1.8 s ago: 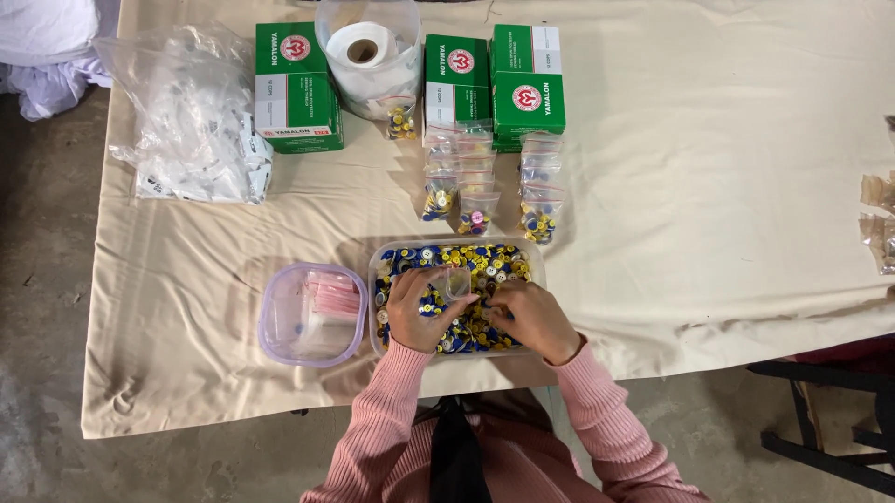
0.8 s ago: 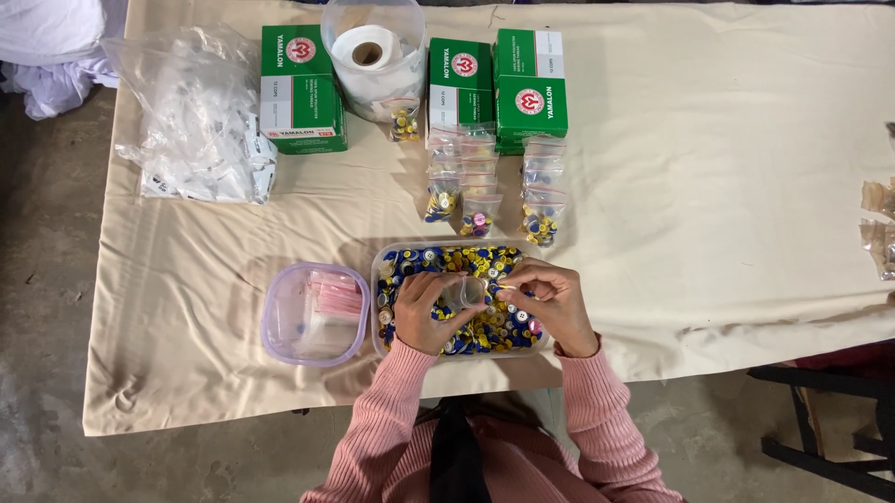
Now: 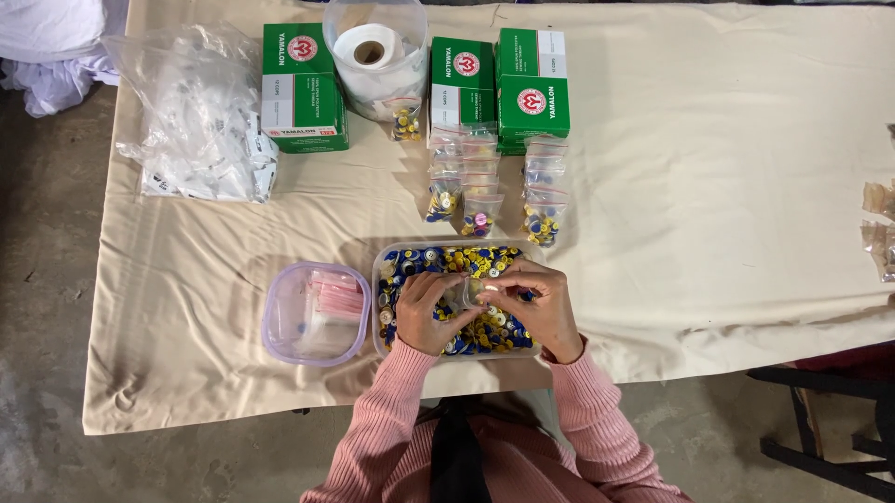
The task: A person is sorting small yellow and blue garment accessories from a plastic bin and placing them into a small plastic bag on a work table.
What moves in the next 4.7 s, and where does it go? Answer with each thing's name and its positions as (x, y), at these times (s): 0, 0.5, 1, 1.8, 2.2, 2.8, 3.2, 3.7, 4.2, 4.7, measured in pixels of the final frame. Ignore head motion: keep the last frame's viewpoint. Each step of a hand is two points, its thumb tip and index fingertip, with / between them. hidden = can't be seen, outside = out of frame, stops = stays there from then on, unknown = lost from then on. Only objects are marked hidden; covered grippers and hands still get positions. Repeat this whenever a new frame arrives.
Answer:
small yellow button: hidden hidden hidden hidden hidden hidden hidden hidden (502, 280) (484, 285)
right hand: (481, 291)/(481, 281) (492, 282)/(489, 272) (486, 313)/(493, 311) (500, 284)/(491, 277) (487, 287)/(473, 275) (493, 276)/(487, 261) (488, 299)/(487, 292) (479, 296)/(478, 296) (501, 284)/(499, 275) (484, 289)/(480, 278)

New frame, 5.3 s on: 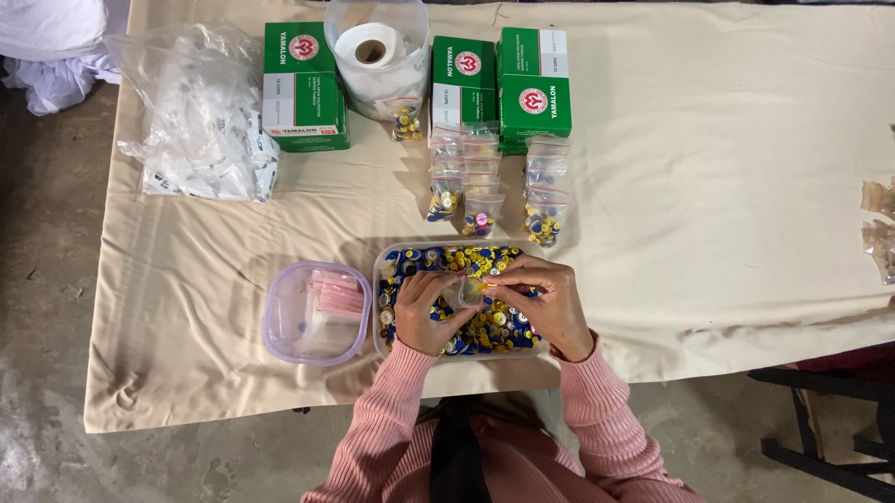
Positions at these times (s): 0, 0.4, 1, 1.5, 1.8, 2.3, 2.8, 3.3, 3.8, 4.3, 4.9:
small yellow button: hidden hidden hidden hidden hidden (500, 292) (487, 289) (485, 288) (479, 283) hidden hidden
right hand: (487, 286)/(484, 274) (485, 284)/(480, 274) (483, 284)/(479, 266) (475, 313)/(475, 304) (480, 305)/(479, 302) (499, 294)/(498, 285) (491, 292)/(484, 280) (489, 290)/(480, 280) (481, 291)/(479, 275) (491, 293)/(487, 286) (478, 292)/(482, 296)

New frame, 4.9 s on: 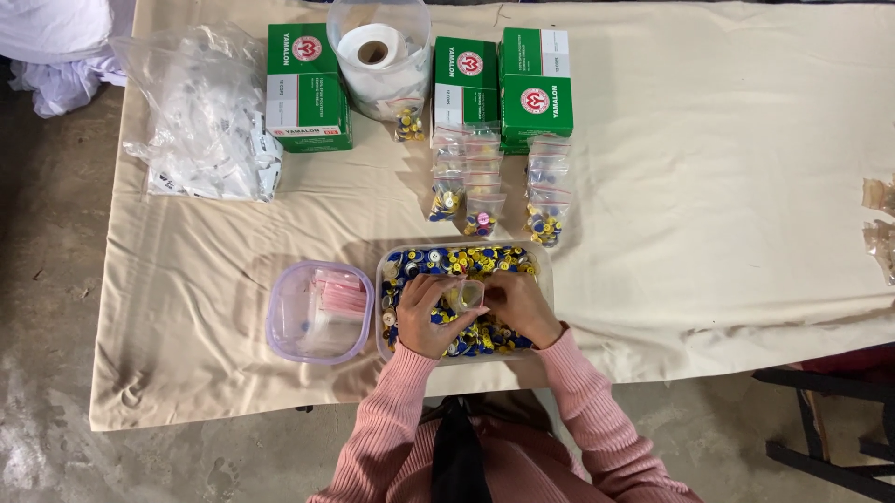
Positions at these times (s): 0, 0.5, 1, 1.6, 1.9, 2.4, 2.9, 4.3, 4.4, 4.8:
right hand: (479, 291)/(483, 296) (499, 282)/(498, 274) (488, 281)/(485, 273) (481, 280)/(474, 273) (493, 272)/(489, 268) (481, 282)/(482, 286) (500, 272)/(498, 264) (475, 297)/(480, 296) (478, 289)/(479, 287) (484, 280)/(487, 272)

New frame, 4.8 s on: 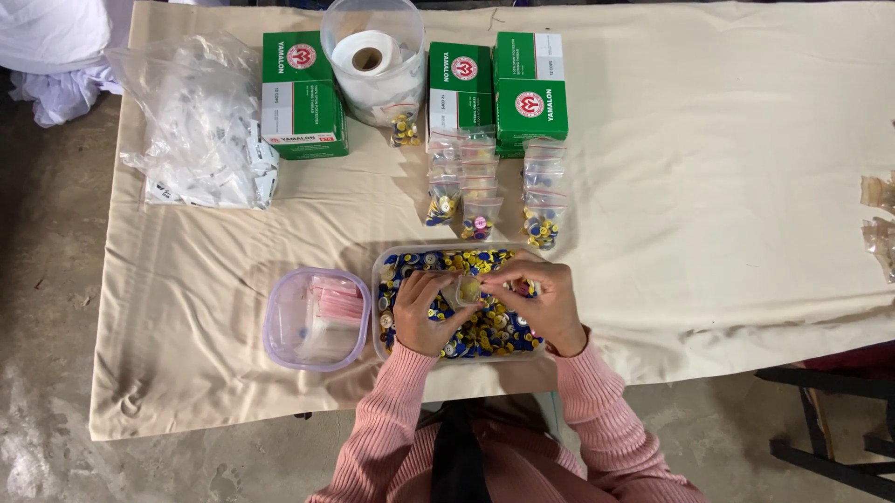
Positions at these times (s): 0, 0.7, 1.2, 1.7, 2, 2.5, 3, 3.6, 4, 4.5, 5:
small blue button: hidden hidden hidden (493, 282) (478, 286) (481, 290) (479, 292) (461, 283) (462, 294) stops
right hand: (480, 285)/(482, 277) (474, 280)/(471, 272) (472, 286)/(472, 289) (494, 288)/(488, 276) (481, 292)/(470, 279) (482, 290)/(480, 283) (477, 288)/(480, 282) (463, 277)/(471, 276) (477, 269)/(478, 251) (478, 304)/(478, 298) (491, 282)/(485, 277)

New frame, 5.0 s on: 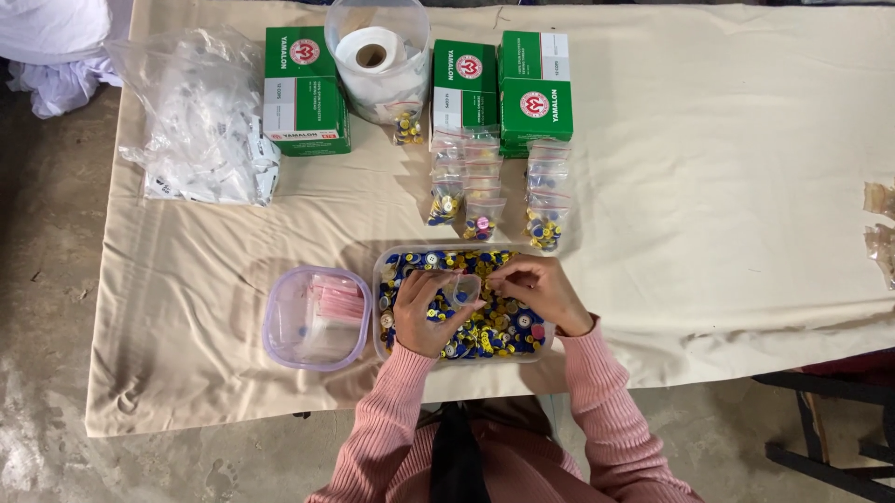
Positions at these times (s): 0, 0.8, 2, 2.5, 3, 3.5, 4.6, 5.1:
small yellow button: hidden hidden hidden hidden hidden hidden (503, 273) (485, 282)
right hand: (494, 283)/(488, 278) (488, 289)/(485, 283) (473, 283)/(471, 276) (483, 283)/(479, 277) (477, 289)/(475, 286) (479, 283)/(476, 262) (503, 281)/(504, 269) (487, 284)/(483, 272)

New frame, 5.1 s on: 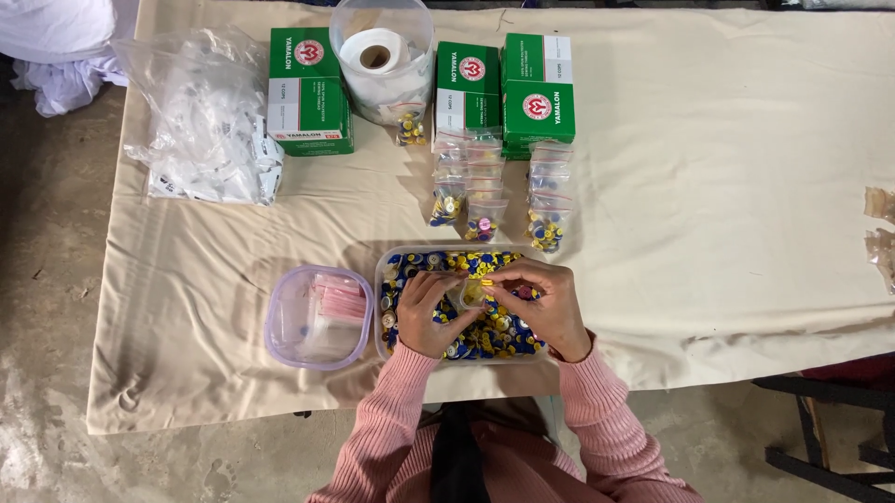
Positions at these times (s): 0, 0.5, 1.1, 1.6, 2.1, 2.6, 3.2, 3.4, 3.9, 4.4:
right hand: (488, 284)/(484, 273) (481, 284)/(477, 272) (484, 290)/(483, 280) (480, 296)/(479, 289) (485, 295)/(480, 285) (496, 263)/(491, 259) (479, 297)/(485, 302) (480, 289)/(479, 289) (499, 296)/(492, 291) (495, 296)/(490, 293)

